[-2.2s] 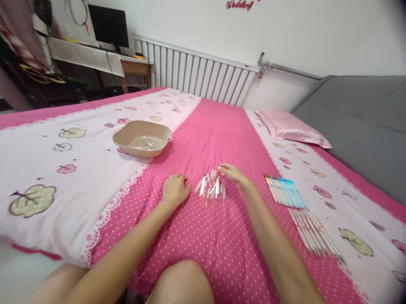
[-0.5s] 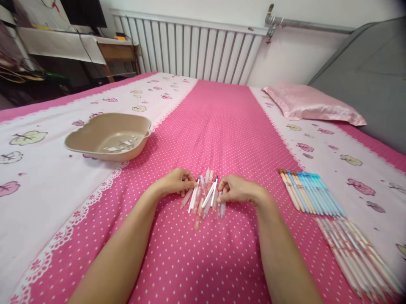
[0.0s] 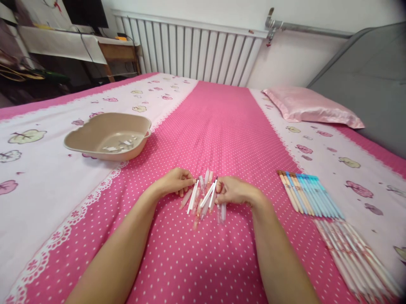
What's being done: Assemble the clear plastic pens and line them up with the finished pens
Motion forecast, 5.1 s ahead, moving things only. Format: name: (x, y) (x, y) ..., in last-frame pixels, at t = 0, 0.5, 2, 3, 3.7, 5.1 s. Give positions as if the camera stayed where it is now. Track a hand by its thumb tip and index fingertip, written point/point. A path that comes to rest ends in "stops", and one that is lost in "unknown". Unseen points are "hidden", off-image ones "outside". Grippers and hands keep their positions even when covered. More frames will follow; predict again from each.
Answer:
translucent pen grip section: (223, 211) (227, 196) (189, 156) (191, 158) (199, 163) (205, 169)
white pen refill: (213, 194) (213, 194) (208, 198) (209, 197) (226, 149) (212, 158)
left hand: (200, 181)/(192, 186) (200, 179)/(192, 185) (195, 157)/(193, 157) (196, 160)/(194, 159) (201, 166)/(203, 163) (208, 171)/(211, 168)
right hand: (219, 204)/(220, 197) (225, 187)/(224, 180) (218, 192)/(209, 195) (218, 190)/(209, 193) (225, 153)/(226, 137) (218, 158)/(211, 139)

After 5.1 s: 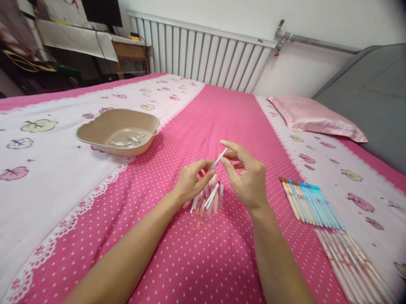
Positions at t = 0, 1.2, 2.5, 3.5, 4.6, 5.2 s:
translucent pen grip section: (212, 169) (200, 157) stops
white pen refill: (219, 159) (200, 149) stops
clear plastic pen barrel: (216, 202) (216, 202) (216, 202) (216, 202) (210, 207) (215, 168)
left hand: (215, 171)/(217, 169) (204, 161)/(203, 158) stops
right hand: (227, 159)/(221, 141) (219, 182)/(210, 181) (213, 177)/(211, 178) (220, 196)/(212, 196) (205, 191)/(212, 196) (216, 173)/(219, 181)

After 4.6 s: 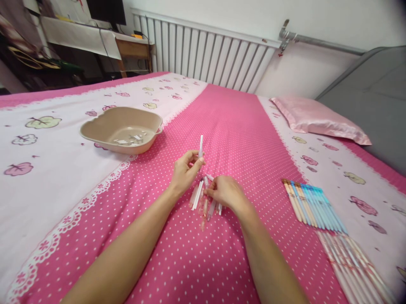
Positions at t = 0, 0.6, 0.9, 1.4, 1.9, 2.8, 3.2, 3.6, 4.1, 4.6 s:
translucent pen grip section: (200, 155) (202, 156) (209, 162) (212, 166) (216, 171) stops
white pen refill: (201, 147) (203, 148) (212, 155) (216, 159) (223, 164) (222, 163) (221, 162) (222, 164) hidden hidden
clear plastic pen barrel: (212, 206) (218, 167) (227, 157) (249, 145) (248, 144) (233, 151) (230, 151) (232, 152) (228, 154) (226, 150)
left hand: (204, 159)/(204, 157) (206, 160)/(205, 157) (211, 166)/(211, 164) (215, 170)/(214, 168) (219, 176)/(218, 175) (218, 175)/(219, 175) (218, 174)/(219, 176) (218, 175)/(218, 183) (222, 178)/(222, 181) (221, 178)/(220, 180)
right hand: (207, 191)/(213, 195) (219, 172)/(222, 180) (230, 162)/(228, 158) (240, 152)/(261, 129) (238, 152)/(262, 126) (225, 159)/(241, 132) (223, 160)/(233, 137) (224, 162)/(225, 141) (220, 162)/(224, 148) (222, 160)/(222, 145)

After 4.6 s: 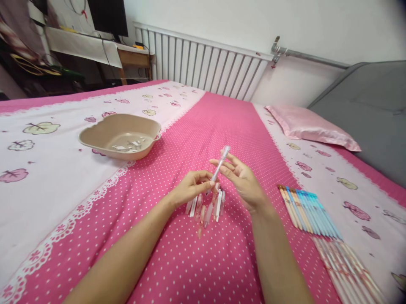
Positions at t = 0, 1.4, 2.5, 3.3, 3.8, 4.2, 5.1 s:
right hand: (219, 167)/(219, 152) (219, 168)/(218, 156) (217, 168)/(218, 156) (212, 172)/(214, 160) (216, 174)/(214, 160) (213, 177)/(211, 163) (220, 169)/(217, 159)

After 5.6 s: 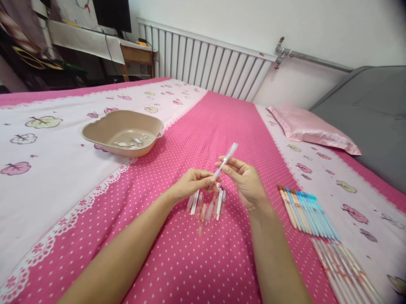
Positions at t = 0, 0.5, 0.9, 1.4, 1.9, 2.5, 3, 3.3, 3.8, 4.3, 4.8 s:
translucent pen grip section: (216, 176) (214, 175) (214, 174) (212, 170) (208, 170) (207, 173) (209, 172) (228, 183) (299, 268) (309, 291) (316, 293)
clear plastic pen barrel: (229, 155) (228, 155) (225, 155) (219, 148) (200, 153) (197, 157) (193, 158) (218, 164) (286, 236) (296, 253) (302, 255)
left hand: (218, 180)/(221, 186) (217, 180)/(218, 184) (217, 180)/(219, 182) (215, 174)/(218, 176) (205, 161)/(205, 162) (200, 161)/(199, 167) (196, 162)/(194, 166) (179, 175)/(177, 175) (165, 183)/(165, 191) (161, 188)/(164, 195) (161, 188)/(166, 192)
right hand: (221, 166)/(220, 158) (220, 166)/(219, 159) (218, 165)/(217, 158) (212, 167)/(208, 165) (207, 172)/(202, 170) (206, 175)/(207, 172) (210, 175)/(211, 174) (230, 187)/(229, 185) (305, 277)/(299, 271) outside outside

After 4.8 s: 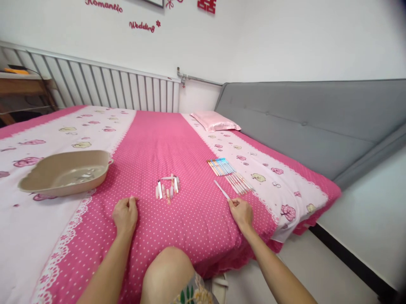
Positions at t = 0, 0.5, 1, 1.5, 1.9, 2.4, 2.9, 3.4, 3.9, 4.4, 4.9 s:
clear plastic pen barrel: (219, 187) (228, 184) hidden hidden hidden hidden hidden hidden hidden hidden hidden
right hand: (231, 199)/(231, 203) (237, 195)/(237, 199) (236, 194)/(236, 197) (235, 195)/(240, 196) (236, 196)/(237, 199) stops

